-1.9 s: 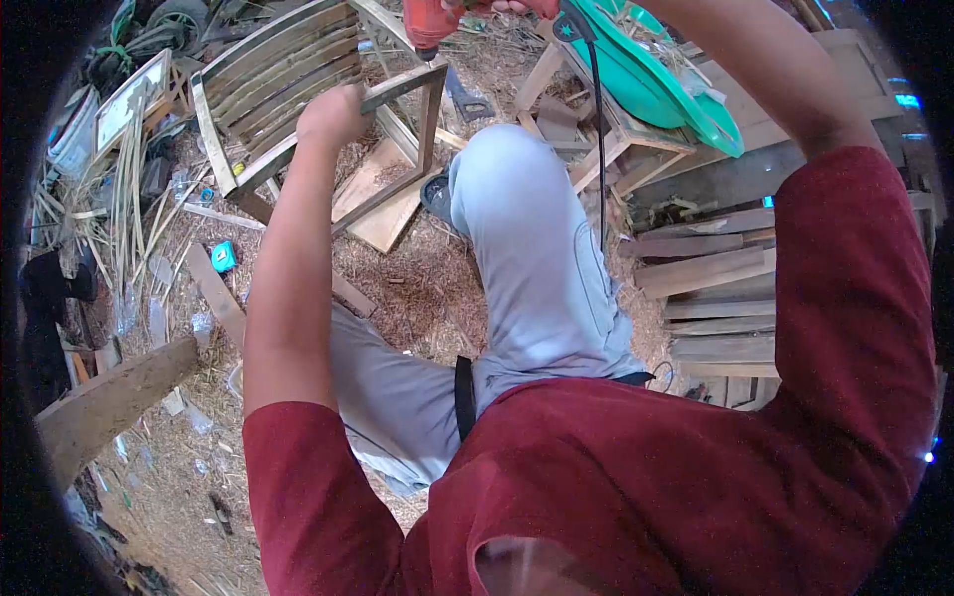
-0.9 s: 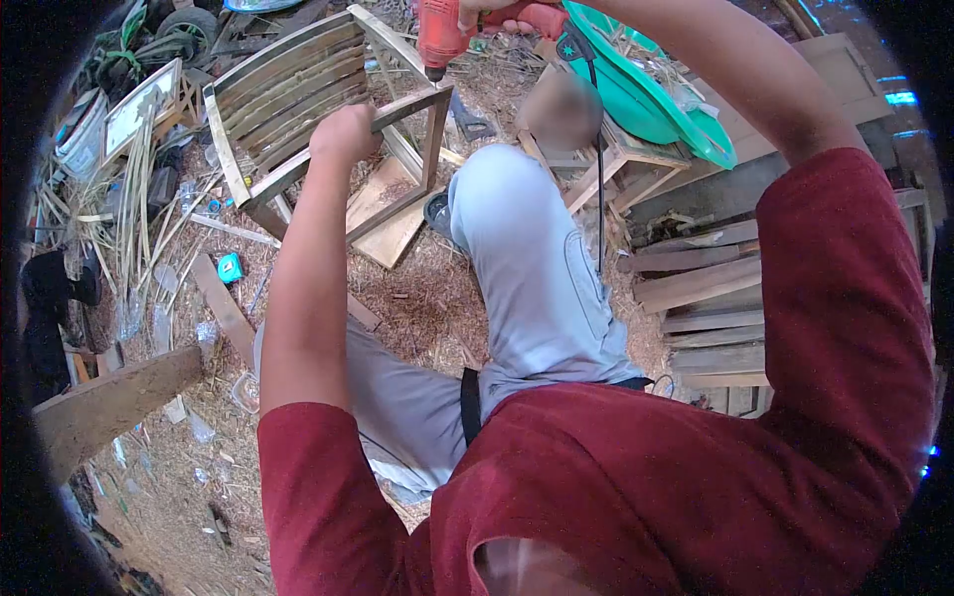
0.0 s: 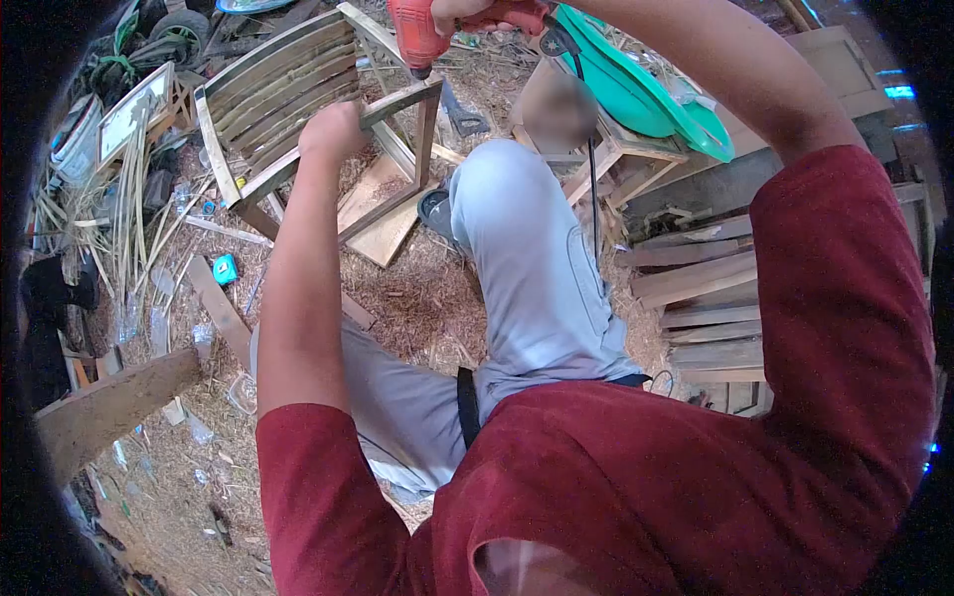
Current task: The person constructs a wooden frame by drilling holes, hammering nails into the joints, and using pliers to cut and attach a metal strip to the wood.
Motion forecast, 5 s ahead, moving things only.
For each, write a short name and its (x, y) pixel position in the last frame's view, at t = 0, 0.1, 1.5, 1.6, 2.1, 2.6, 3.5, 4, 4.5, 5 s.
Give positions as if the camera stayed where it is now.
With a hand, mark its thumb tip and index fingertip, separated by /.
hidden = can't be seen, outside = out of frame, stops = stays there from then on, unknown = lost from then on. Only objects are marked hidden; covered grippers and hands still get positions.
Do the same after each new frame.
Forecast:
right hand: (455, 29)/(480, 29) (455, 31)/(480, 29) (449, 39)/(471, 37) (448, 35)/(472, 34) (449, 37)/(465, 36) (447, 36)/(460, 32) (444, 42)/(459, 39) (451, 41)/(464, 39) (453, 36)/(466, 43) (460, 33)/(472, 42)

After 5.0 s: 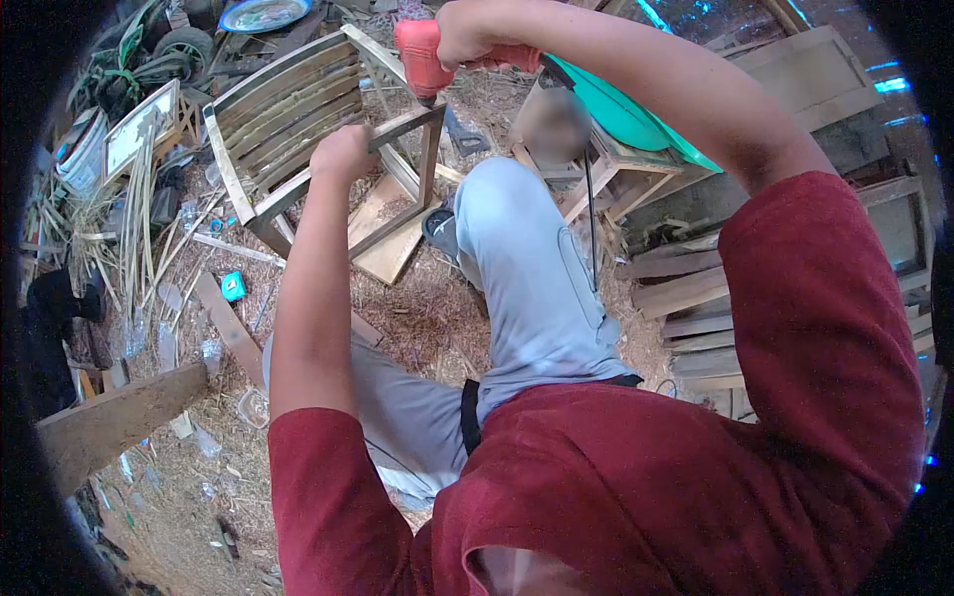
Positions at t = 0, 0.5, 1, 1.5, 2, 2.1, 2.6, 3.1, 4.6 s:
red electric drill: (431, 51) (430, 49) (433, 51) (459, 15) (460, 53) (451, 52) (418, 59) (450, 60) hidden
left hand: (370, 160)/(362, 145) (371, 158)/(362, 144) (367, 159)/(359, 147) (370, 158)/(360, 147) (371, 159)/(360, 149) (369, 159)/(360, 146) (370, 160)/(362, 145) (374, 160)/(361, 142) (476, 145)/(468, 130)
right hand: (462, 61)/(473, 69) (461, 62)/(470, 64) (456, 69)/(458, 63) (496, 37)/(491, 20) (480, 68)/(497, 69) (484, 70)/(502, 71) (446, 80)/(451, 81) (486, 78)/(491, 72) (532, 326)/(524, 308)

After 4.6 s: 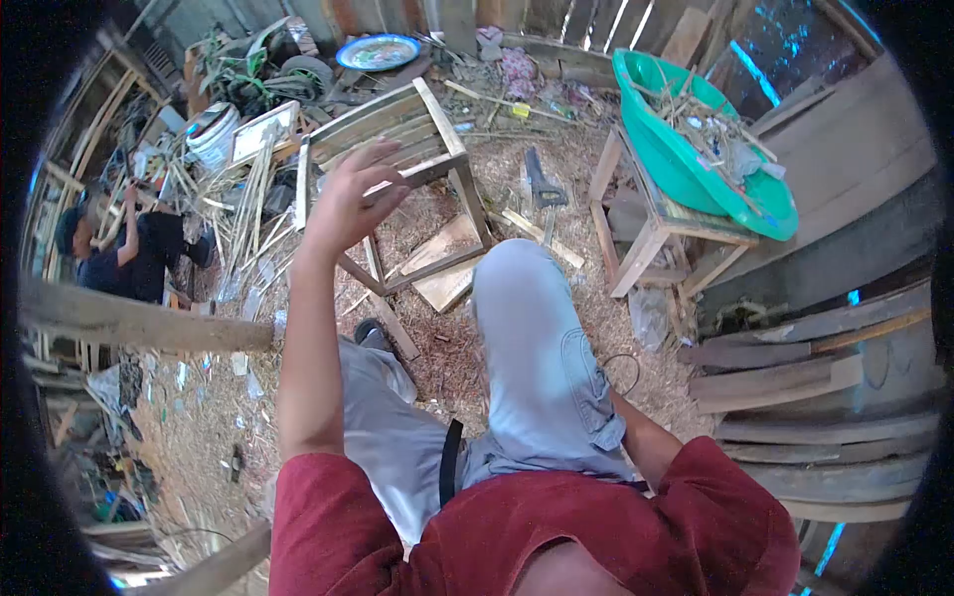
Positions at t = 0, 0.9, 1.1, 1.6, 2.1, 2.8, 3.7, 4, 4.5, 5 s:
left hand: (403, 193)/(399, 182) outside outside (250, 593)/(252, 588) (256, 573)/(261, 570) unknown
right hand: (548, 384)/(549, 364) (261, 582)/(247, 574) outside (292, 554)/(291, 551) (294, 514)/(295, 512) outside unknown

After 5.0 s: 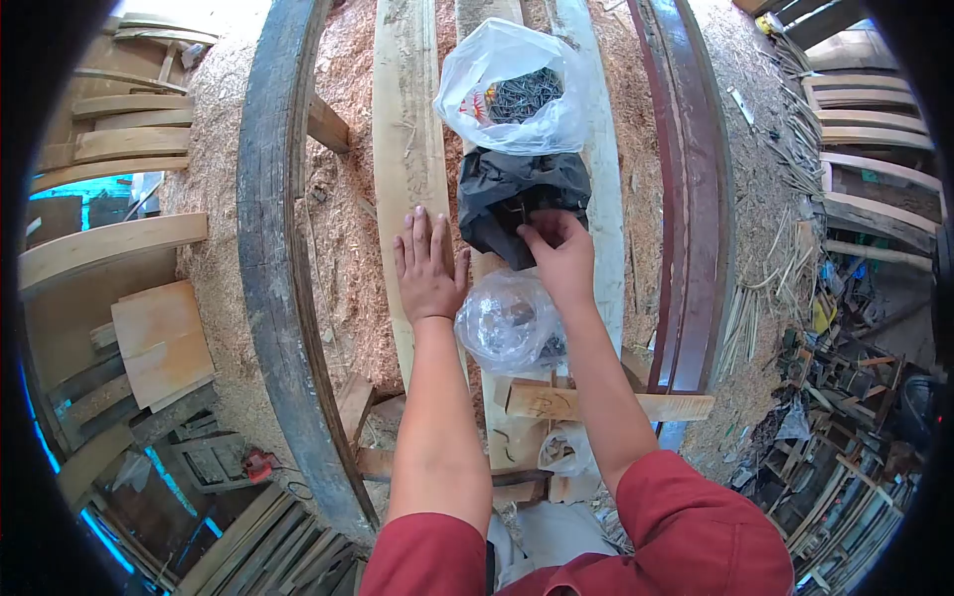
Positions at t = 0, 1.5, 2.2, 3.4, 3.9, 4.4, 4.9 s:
left hand: (464, 248)/(439, 212) (393, 550)/(406, 520) outside outside outside outside outside
right hand: (525, 228)/(535, 217) outside outside outside outside outside outside

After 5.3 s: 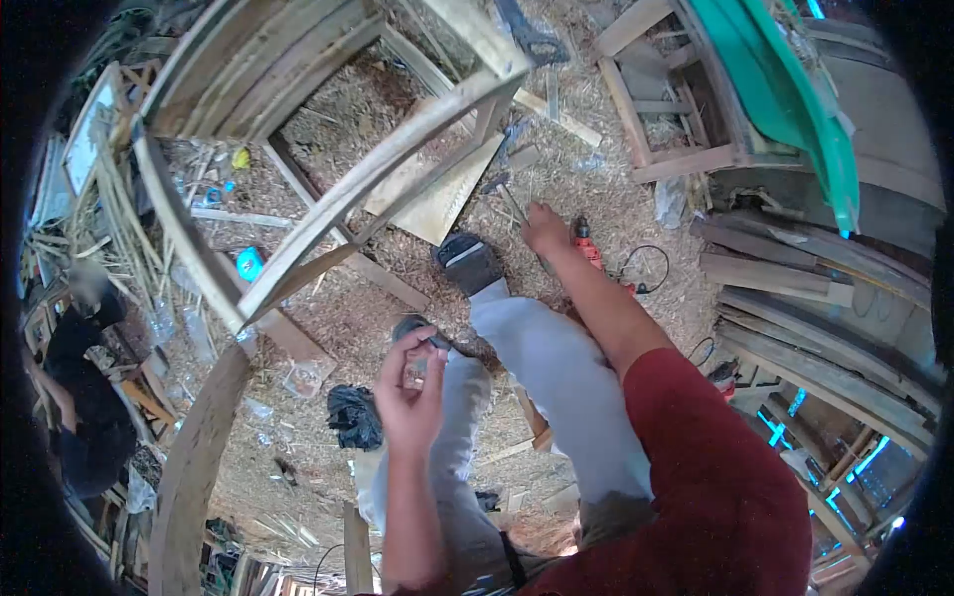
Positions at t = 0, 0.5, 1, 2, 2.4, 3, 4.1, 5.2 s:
slatted wooden frame: (331, 142) (331, 142) (331, 142) (322, 115) (316, 88) (318, 97) (320, 103) (286, 141)
wooden-handled hammer: (510, 201) (509, 183) (584, 181) (687, 256) (599, 101) (535, 67) (547, 119) (567, 118)
left hand: (439, 354)/(428, 334) (311, 406)/(283, 387) (417, 549)/(381, 556) outside/(438, 573) (206, 286)/(201, 320) (242, 259)/(233, 270) (208, 414)/(227, 379) (494, 165)/(490, 154)
right hand: (521, 225)/(530, 209) (521, 208)/(525, 199) (580, 186)/(586, 184) (675, 222)/(676, 232) (568, 49)/(562, 67) (485, 37)/(486, 43) (476, 113)/(504, 91) (491, 125)/(497, 110)

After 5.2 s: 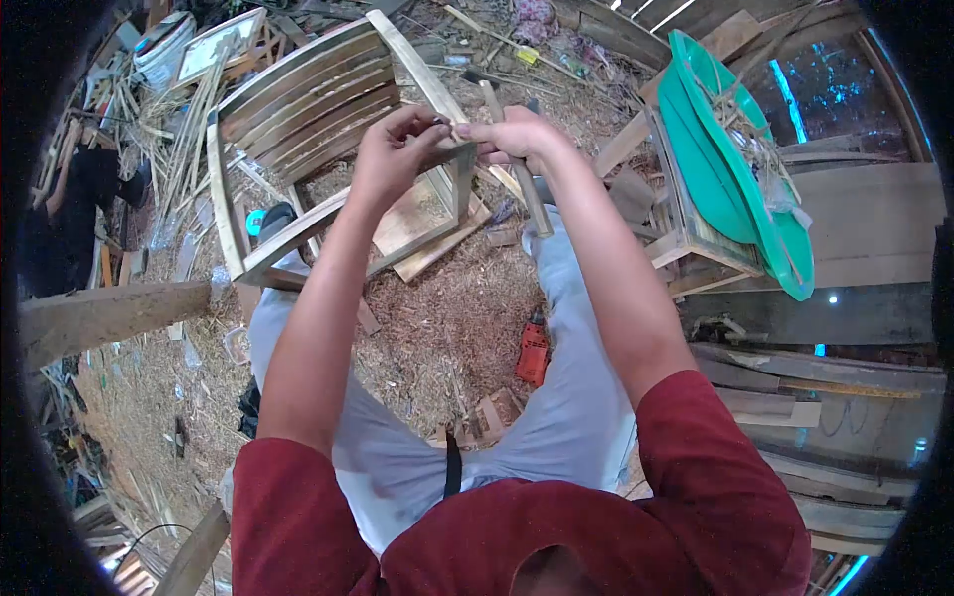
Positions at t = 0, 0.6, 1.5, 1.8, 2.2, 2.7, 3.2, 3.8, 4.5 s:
slatted wooden frame: (335, 149) (344, 143) (338, 145) (338, 147) (327, 158) (321, 167) stops
wooden-handled hammer: (513, 149) (513, 154) (515, 153) (517, 150) (553, 152) (549, 165) (524, 148) (509, 146) (494, 152)
right hand: (458, 132)/(470, 137) (459, 132)/(468, 136) (460, 130)/(472, 133) (474, 119)/(485, 127) (539, 125)/(528, 129) (539, 179)/(526, 163) (520, 173)/(522, 158) stops

